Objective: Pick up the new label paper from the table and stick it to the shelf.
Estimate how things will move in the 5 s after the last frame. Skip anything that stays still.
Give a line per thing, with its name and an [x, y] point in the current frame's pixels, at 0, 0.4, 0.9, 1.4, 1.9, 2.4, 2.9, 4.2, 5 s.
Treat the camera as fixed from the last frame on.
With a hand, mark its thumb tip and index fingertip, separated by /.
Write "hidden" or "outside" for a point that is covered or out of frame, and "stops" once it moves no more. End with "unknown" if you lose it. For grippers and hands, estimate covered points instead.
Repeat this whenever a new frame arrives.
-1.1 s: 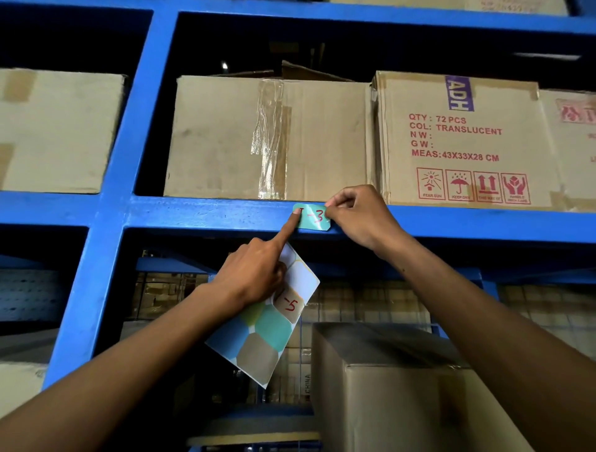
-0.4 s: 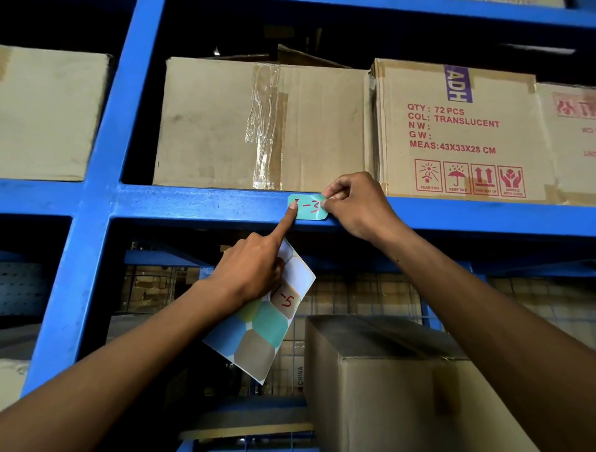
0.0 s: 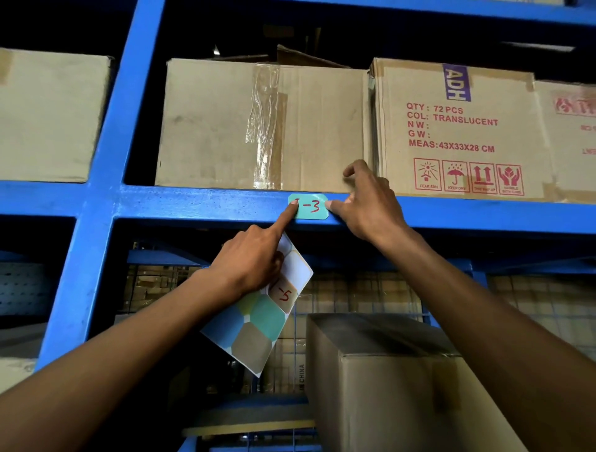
multicolored sticker sheet: [258, 305] [251, 305] [261, 319] [288, 339] [281, 451] outside outside outside outside
tan label marked I-5: [283, 294] [278, 296] [288, 311] [309, 305] [295, 406] outside outside outside outside
left hand: [276, 245]/[296, 190] [274, 246]/[293, 187] [273, 266]/[292, 206] [249, 293]/[233, 232] [245, 387]/[236, 322] outside outside outside outside
right hand: [330, 199]/[344, 172] [342, 225]/[324, 184] [355, 262]/[338, 216] [338, 312]/[336, 286] [311, 406]/[310, 404] outside outside outside outside

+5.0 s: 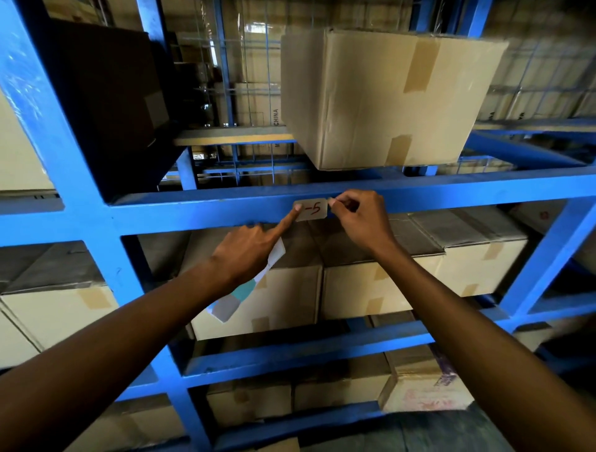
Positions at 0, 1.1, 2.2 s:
left hand: [269, 237]/[293, 195] [270, 251]/[292, 204] unknown
right hand: [331, 200]/[332, 205] [337, 207]/[342, 219] unknown

